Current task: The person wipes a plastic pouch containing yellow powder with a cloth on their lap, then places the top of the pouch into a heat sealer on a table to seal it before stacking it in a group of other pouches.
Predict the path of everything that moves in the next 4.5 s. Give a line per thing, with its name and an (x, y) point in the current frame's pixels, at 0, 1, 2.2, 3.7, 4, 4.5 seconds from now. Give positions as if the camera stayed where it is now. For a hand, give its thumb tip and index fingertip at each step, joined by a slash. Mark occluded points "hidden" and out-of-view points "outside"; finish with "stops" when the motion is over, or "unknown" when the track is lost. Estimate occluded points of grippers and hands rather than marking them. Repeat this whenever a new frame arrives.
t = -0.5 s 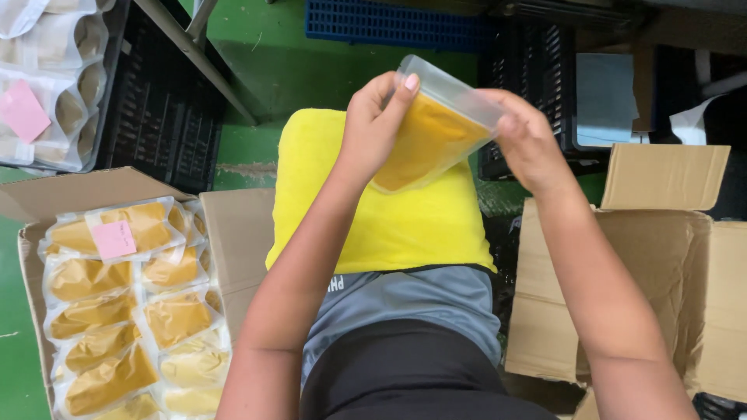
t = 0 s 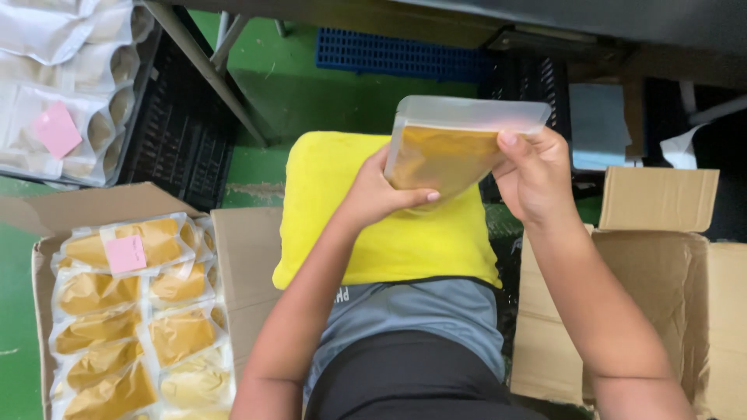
clear pouch of yellow powder: (449, 152) (479, 51) outside stops
left hand: (433, 200)/(422, 149) (475, 137)/(455, 99) outside outside outside outside
right hand: (505, 132)/(496, 122) outside outside outside outside outside

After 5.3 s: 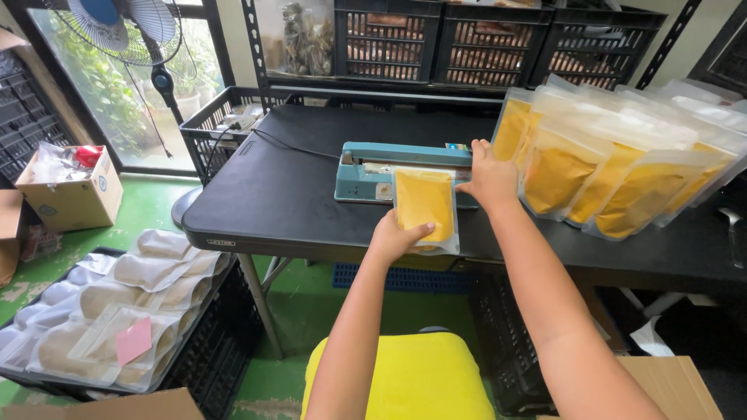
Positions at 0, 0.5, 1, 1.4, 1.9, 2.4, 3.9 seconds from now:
clear pouch of yellow powder: (425, 210) (425, 210) (426, 207) (431, 200) (500, 206) (606, 200) (632, 194)
blue heat sealer lever: (409, 154) (409, 154) (409, 147) (415, 136) stops
left hand: (444, 231)/(417, 222) (434, 225)/(411, 219) (436, 222)/(414, 218) (436, 218)/(412, 211) (504, 250)/(479, 211) (568, 262)/(569, 228) (470, 242)/(458, 206)
right hand: (455, 189)/(477, 140) (456, 190)/(476, 140) (459, 189)/(476, 125) (476, 150)/(488, 97) (536, 165)/(532, 164) (651, 168)/(643, 168) (485, 208)/(489, 180)

